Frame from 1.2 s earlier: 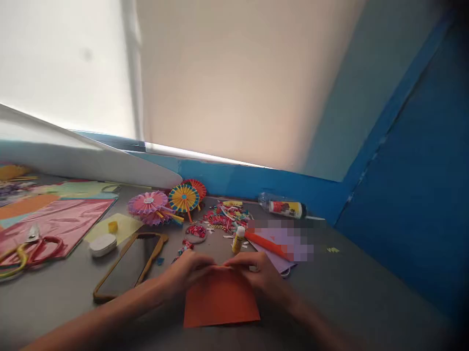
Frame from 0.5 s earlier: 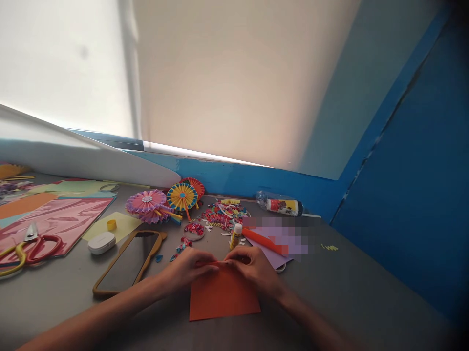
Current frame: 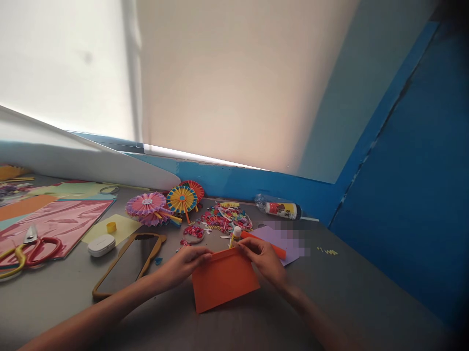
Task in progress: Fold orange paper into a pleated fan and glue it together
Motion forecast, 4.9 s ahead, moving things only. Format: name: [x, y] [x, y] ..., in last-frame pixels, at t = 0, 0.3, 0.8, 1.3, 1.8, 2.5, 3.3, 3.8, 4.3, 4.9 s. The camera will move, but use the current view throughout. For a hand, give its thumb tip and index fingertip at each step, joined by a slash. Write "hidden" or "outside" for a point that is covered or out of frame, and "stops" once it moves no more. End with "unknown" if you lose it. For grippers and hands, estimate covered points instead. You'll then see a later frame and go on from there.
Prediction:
orange paper sheet: [225, 278] [233, 288] [231, 282] [217, 296] [215, 287] [214, 288] [221, 288] [230, 274] [227, 305] [209, 298]
left hand: [213, 255]/[217, 262] [210, 269]/[222, 246] [218, 260]/[219, 269] [213, 275]/[219, 276] [213, 266]/[220, 270] [213, 268]/[216, 272] [212, 269]/[215, 275] [211, 268]/[221, 256] [222, 282]/[231, 285] [217, 273]/[219, 276]
right hand: [236, 244]/[234, 250] [242, 237]/[240, 241] [233, 248]/[226, 254] [227, 264]/[224, 265] [226, 266]/[220, 266] [227, 267]/[220, 268] [230, 265]/[224, 271] [243, 240]/[239, 243] [230, 255]/[225, 255] [225, 269]/[223, 270]

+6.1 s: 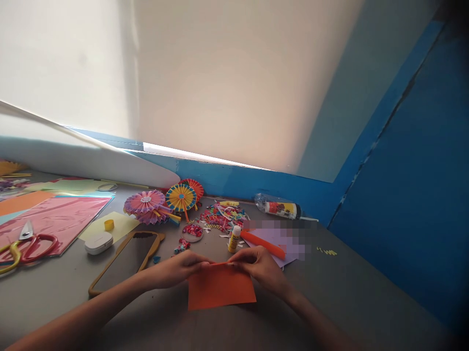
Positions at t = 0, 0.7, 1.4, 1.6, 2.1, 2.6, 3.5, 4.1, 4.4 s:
orange paper sheet: [221, 286] [216, 285] [215, 277] [215, 277] [216, 281] [217, 283] [223, 277] [227, 291] [227, 269]
left hand: [211, 266]/[217, 272] [214, 265]/[216, 273] [212, 270]/[217, 269] [212, 269]/[216, 267] [212, 266]/[216, 269] [214, 265]/[216, 271] [214, 270]/[207, 279] [216, 268]/[229, 251] [220, 263]/[221, 267]
right hand: [231, 264]/[227, 266] [228, 268]/[220, 267] [226, 272]/[219, 260] [227, 268]/[219, 259] [228, 266]/[220, 263] [230, 266]/[221, 266] [236, 252]/[234, 255] [236, 246]/[234, 250] [232, 249]/[222, 251]

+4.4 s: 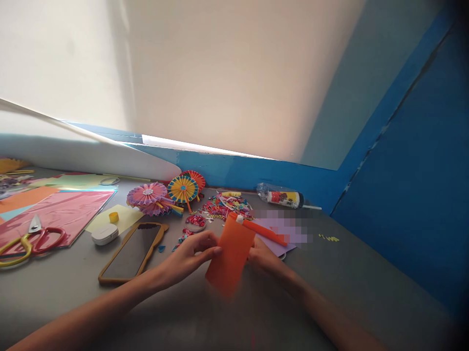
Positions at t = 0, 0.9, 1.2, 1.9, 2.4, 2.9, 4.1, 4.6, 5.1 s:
orange paper sheet: [230, 256] [223, 260] [222, 259] [221, 259] [221, 261] [222, 259] [222, 266] [223, 265] [220, 263]
left hand: [223, 251]/[224, 254] [210, 255]/[224, 253] [216, 250]/[221, 254] [215, 253]/[221, 256] [219, 258]/[224, 259] [217, 250]/[220, 256] [216, 247]/[228, 237] [220, 258]/[220, 269] [214, 259]/[220, 261]
right hand: [235, 237]/[225, 240] [235, 253]/[227, 249] [231, 257]/[225, 251] [232, 251]/[224, 249] [229, 254]/[222, 254] [235, 245]/[228, 249] [237, 236]/[238, 239] [243, 227]/[230, 237] [231, 256]/[225, 254]

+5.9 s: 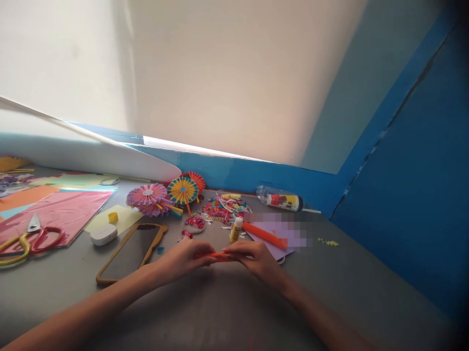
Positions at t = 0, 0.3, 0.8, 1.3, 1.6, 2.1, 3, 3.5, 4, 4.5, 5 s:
orange paper sheet: [221, 257] [222, 258] [222, 261] [225, 260] [224, 257] [224, 255] [222, 257] [212, 265] [214, 268] stops
left hand: [215, 259]/[214, 262] [215, 256]/[217, 261] [216, 257]/[218, 261] [217, 259]/[220, 261] [217, 257]/[219, 260] [214, 252]/[212, 262] [211, 253]/[212, 257] [202, 267]/[200, 272] [201, 261]/[207, 267] [189, 266]/[206, 267] [186, 271]/[206, 270]
right hand: [230, 253]/[222, 251] [231, 255]/[221, 252] [229, 258]/[220, 256] [229, 258]/[221, 260] [228, 257]/[222, 256] [233, 247]/[231, 254] [231, 258]/[223, 256] [228, 271]/[223, 273] [226, 268]/[218, 270] [232, 271]/[217, 270] [230, 273]/[220, 272]

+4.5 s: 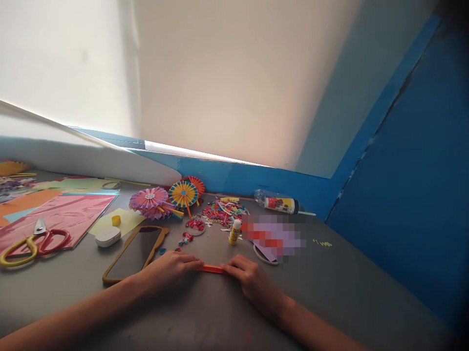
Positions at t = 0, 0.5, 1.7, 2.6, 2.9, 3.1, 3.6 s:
orange paper sheet: [212, 269] [212, 269] [215, 269] [198, 265] [193, 267] [191, 266] [203, 268]
left hand: [191, 266]/[207, 267] [188, 270]/[207, 269] [206, 306]/[206, 266] [192, 307]/[193, 265] [227, 325]/[223, 264] [218, 314]/[218, 265] [195, 309]/[201, 267]
right hand: [232, 270]/[218, 270] [230, 272]/[220, 272] [236, 280]/[224, 271] [205, 279]/[196, 266] [212, 283]/[202, 268] [212, 283]/[202, 268] [216, 283]/[207, 266]

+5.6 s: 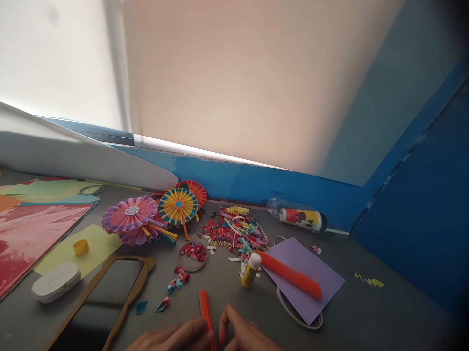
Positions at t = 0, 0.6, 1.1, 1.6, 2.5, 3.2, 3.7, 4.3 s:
orange paper sheet: [207, 318] [210, 330] [214, 342] outside outside outside outside outside
yellow glue stick: [251, 270] [251, 270] [262, 287] [258, 327] outside [243, 349] [270, 308] outside
right hand: [219, 318]/[223, 340] [250, 309]/[263, 308] [252, 294]/[251, 293] [245, 334]/[240, 323] outside outside [249, 315]/[257, 313] outside

